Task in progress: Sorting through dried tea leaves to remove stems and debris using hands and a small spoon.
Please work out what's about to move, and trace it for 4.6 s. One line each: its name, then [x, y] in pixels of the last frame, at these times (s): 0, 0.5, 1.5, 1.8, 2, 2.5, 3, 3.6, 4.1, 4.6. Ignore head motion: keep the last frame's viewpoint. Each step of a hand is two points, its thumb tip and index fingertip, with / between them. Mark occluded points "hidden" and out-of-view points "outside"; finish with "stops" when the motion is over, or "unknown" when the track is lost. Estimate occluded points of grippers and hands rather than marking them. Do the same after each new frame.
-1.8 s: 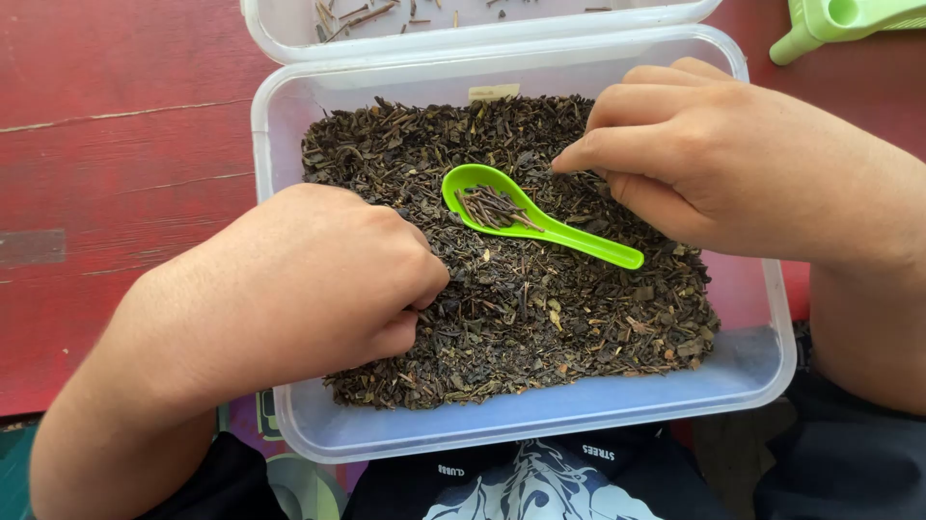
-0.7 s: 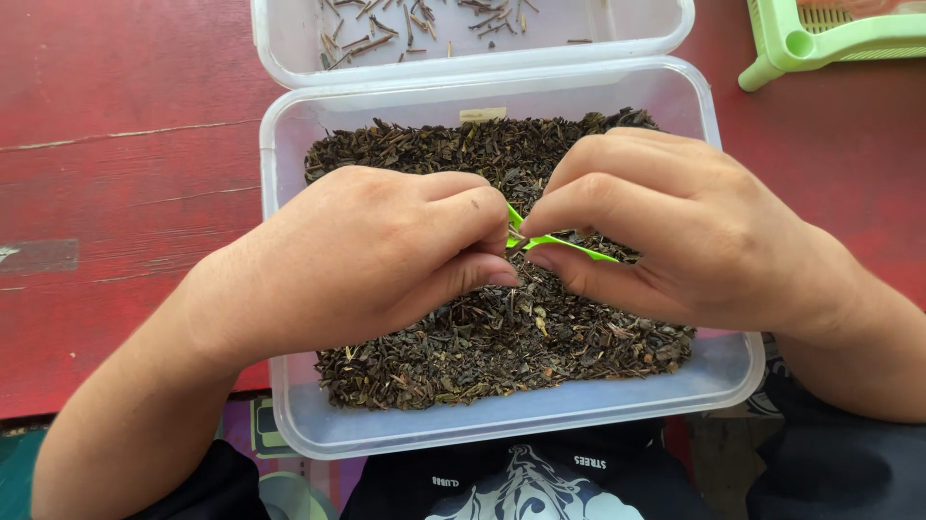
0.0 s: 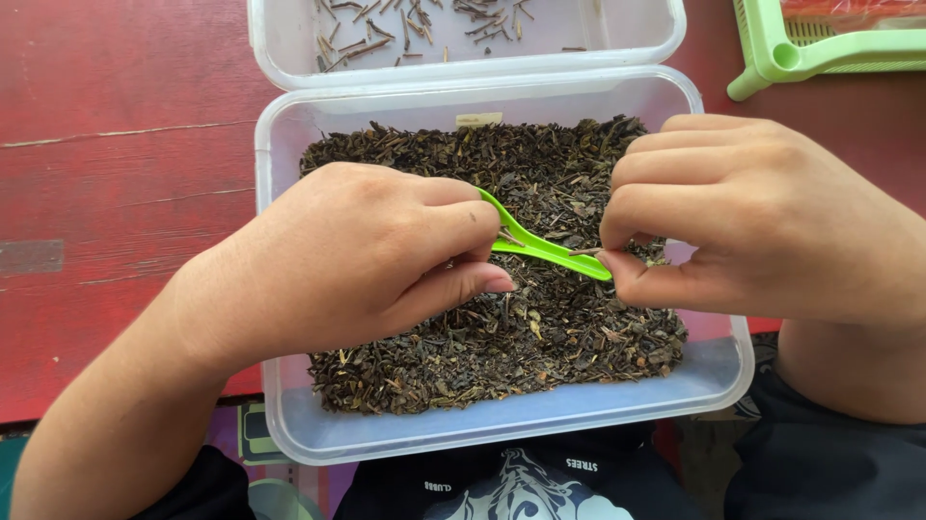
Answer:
left hand: [505, 277]/[448, 262] [505, 285]/[442, 264] [363, 314]/[343, 313] [420, 332]/[380, 306] [449, 327]/[399, 296] [484, 310]/[424, 292] [506, 295]/[454, 301] [528, 265]/[452, 284] [509, 226]/[445, 252] [512, 250]/[459, 261]
right hand: [590, 247]/[631, 243] [589, 258]/[632, 256] [515, 374]/[499, 342] [509, 375]/[494, 343] [506, 373]/[494, 345] [508, 355]/[511, 328] [498, 346]/[534, 322] [522, 304]/[540, 286] [607, 254]/[629, 256] [606, 263]/[632, 256]

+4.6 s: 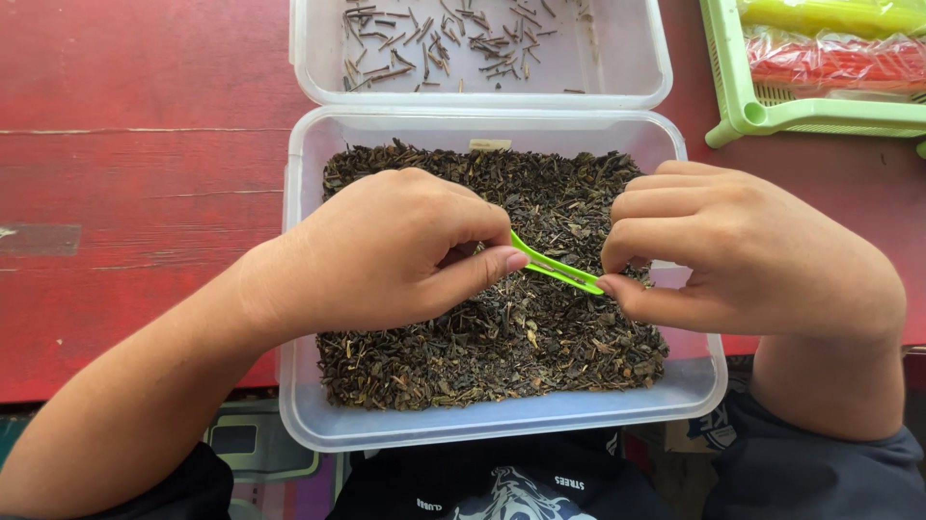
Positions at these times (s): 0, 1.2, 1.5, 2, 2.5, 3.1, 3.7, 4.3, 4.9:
small green plastic spoon: [528, 256] [505, 244] [503, 252] [496, 254] [495, 251] [486, 254] [479, 263] [469, 266] [491, 250]
left hand: [519, 261]/[469, 269] [487, 274]/[485, 229] [490, 272]/[462, 240] [489, 272]/[461, 242] [489, 268]/[461, 236] [485, 266]/[462, 238] [491, 272]/[465, 252] [488, 272]/[461, 249] [486, 273]/[471, 240]
right hand: [600, 279]/[623, 274] [585, 267]/[603, 263] [573, 262]/[570, 267] [570, 265]/[533, 265] [567, 270]/[538, 257] [543, 275]/[507, 252] [541, 282]/[501, 266] [536, 293]/[493, 267] [550, 264]/[598, 276]

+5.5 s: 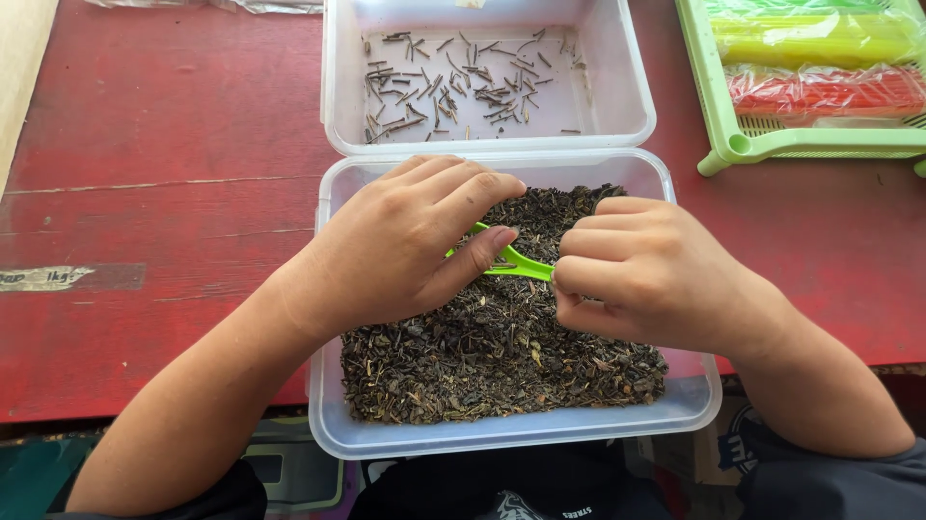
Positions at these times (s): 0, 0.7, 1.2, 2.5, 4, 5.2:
small green plastic spoon: [509, 260] [514, 278] stops
left hand: [509, 235]/[516, 193] [512, 241]/[514, 193] [502, 238]/[492, 224] [500, 223]/[472, 210] [441, 344]/[426, 345] [432, 356]/[406, 353]
right hand: [547, 272]/[589, 290] [555, 318]/[583, 301] [546, 315]/[528, 257] [538, 317]/[514, 263] [529, 315]/[518, 295] [540, 371]/[521, 358]

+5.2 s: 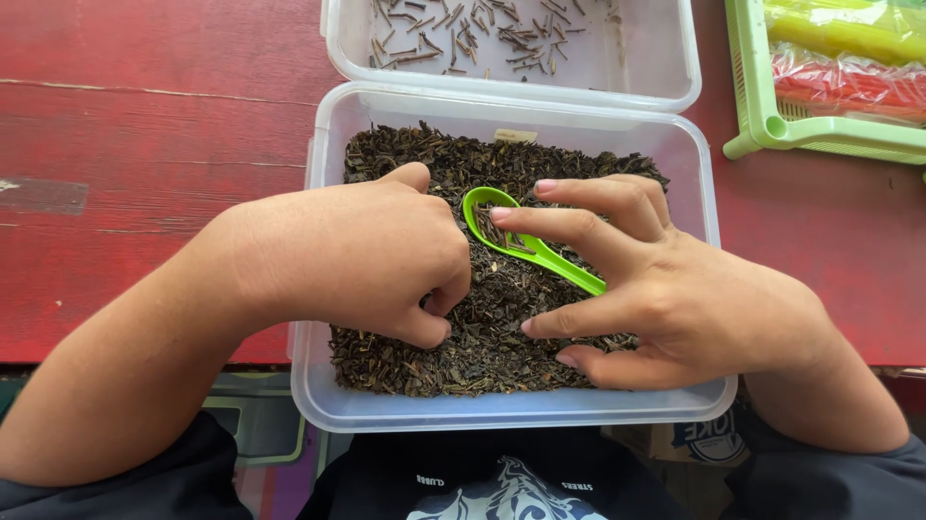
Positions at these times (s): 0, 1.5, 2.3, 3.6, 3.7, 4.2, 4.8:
small green plastic spoon: [525, 243] [525, 243] [547, 184] [631, 12] [631, 16] [637, 29] [652, 20]
clear plastic tub of tea stems: [509, 40] [509, 40] [509, 40] [509, 40] [509, 40] outside outside
left hand: [433, 324]/[403, 317] [536, 271]/[506, 266] outside [435, 20]/[433, 42] outside [362, 12]/[352, 25] outside
right hand: [560, 351]/[537, 335] [584, 317]/[605, 264] [636, 205]/[689, 214] [680, 30]/[706, 50] [674, 34]/[704, 52] [683, 33]/[713, 49] [711, 16]/[735, 40]

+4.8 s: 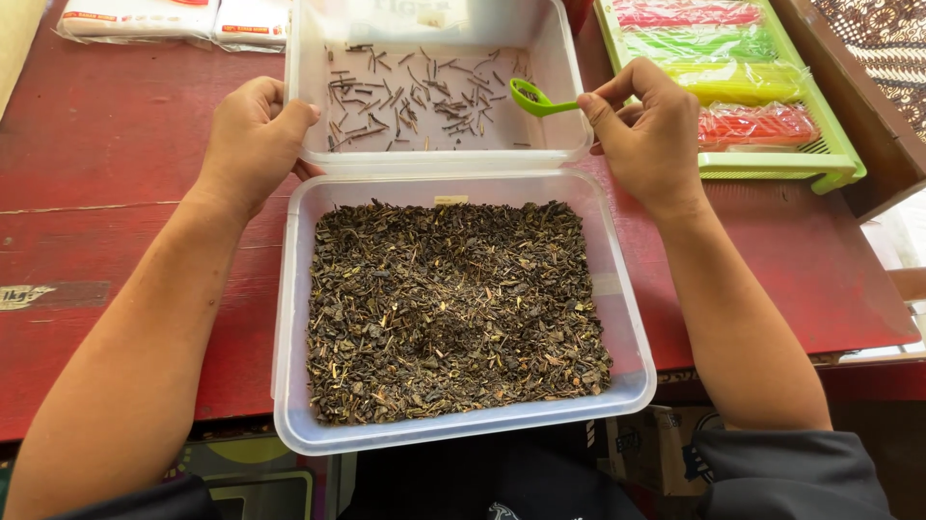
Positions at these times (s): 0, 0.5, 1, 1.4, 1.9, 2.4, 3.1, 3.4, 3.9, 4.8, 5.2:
small green plastic spoon: [544, 103] [546, 75] [544, 78] [535, 86] [528, 103] [523, 107] [517, 112] [518, 116] [516, 117] [544, 72] [540, 75]
clear plastic tub of tea stems: [434, 75] [430, 64] [421, 67] [421, 72] [430, 78] [428, 87] [426, 92] [427, 93] [426, 94] [444, 97] [443, 96]
left hand: [314, 108]/[311, 116] [293, 88]/[293, 96] [279, 79]/[282, 86] [293, 90]/[287, 100] [304, 95]/[297, 104] [307, 100]/[301, 110] [308, 102]/[302, 110] [308, 103]/[302, 112] [308, 103]/[302, 112] [329, 114]/[318, 127] [331, 115]/[321, 125]
right hand: [581, 96]/[601, 110] [599, 74]/[619, 86] [603, 77]/[624, 90] [587, 87]/[608, 98] [569, 99]/[589, 111] [565, 98]/[587, 111] [560, 101]/[581, 116] [559, 104]/[582, 120] [561, 102]/[581, 117] [577, 58]/[594, 73] [572, 60]/[593, 74]

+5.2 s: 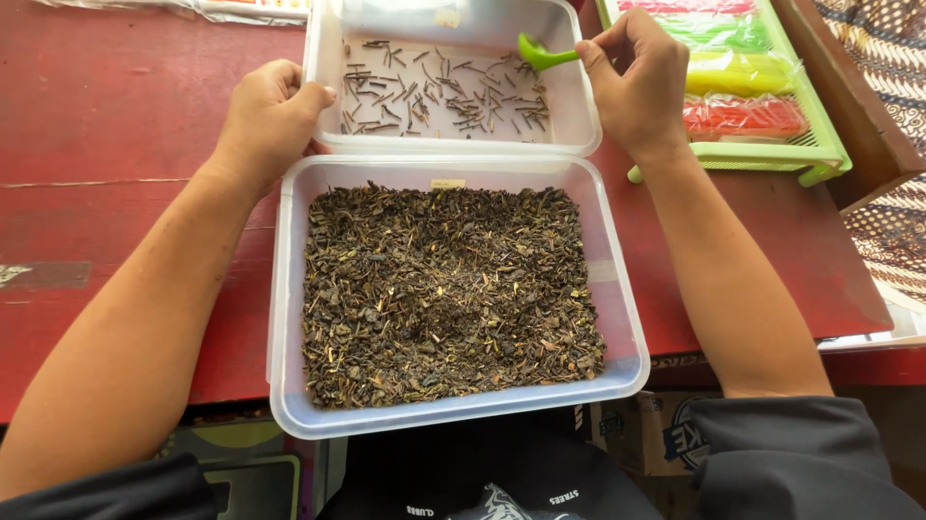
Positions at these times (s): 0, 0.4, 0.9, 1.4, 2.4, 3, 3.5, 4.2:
small green plastic spoon: [546, 56] [517, 44] [479, 41] [480, 42] [452, 28] [416, 46] [436, 64] [439, 30]
clear plastic tub of tea stems: [450, 74] [448, 70] [450, 69] [448, 67] [440, 60] [429, 41] [427, 42] [433, 52]
left hand: [330, 91]/[320, 101] [329, 92]/[321, 104] [328, 97]/[321, 108] [329, 96]/[320, 108] [320, 76]/[316, 86] [303, 60]/[304, 66] [297, 58]/[299, 66] [303, 65]/[303, 75]
right hand: [578, 42]/[599, 57] [555, 28]/[574, 39] [510, 18]/[530, 24] [513, 17]/[529, 24] [495, 12]/[511, 22] [463, 27]/[492, 36] [482, 25]/[512, 31] [489, 14]/[511, 16]

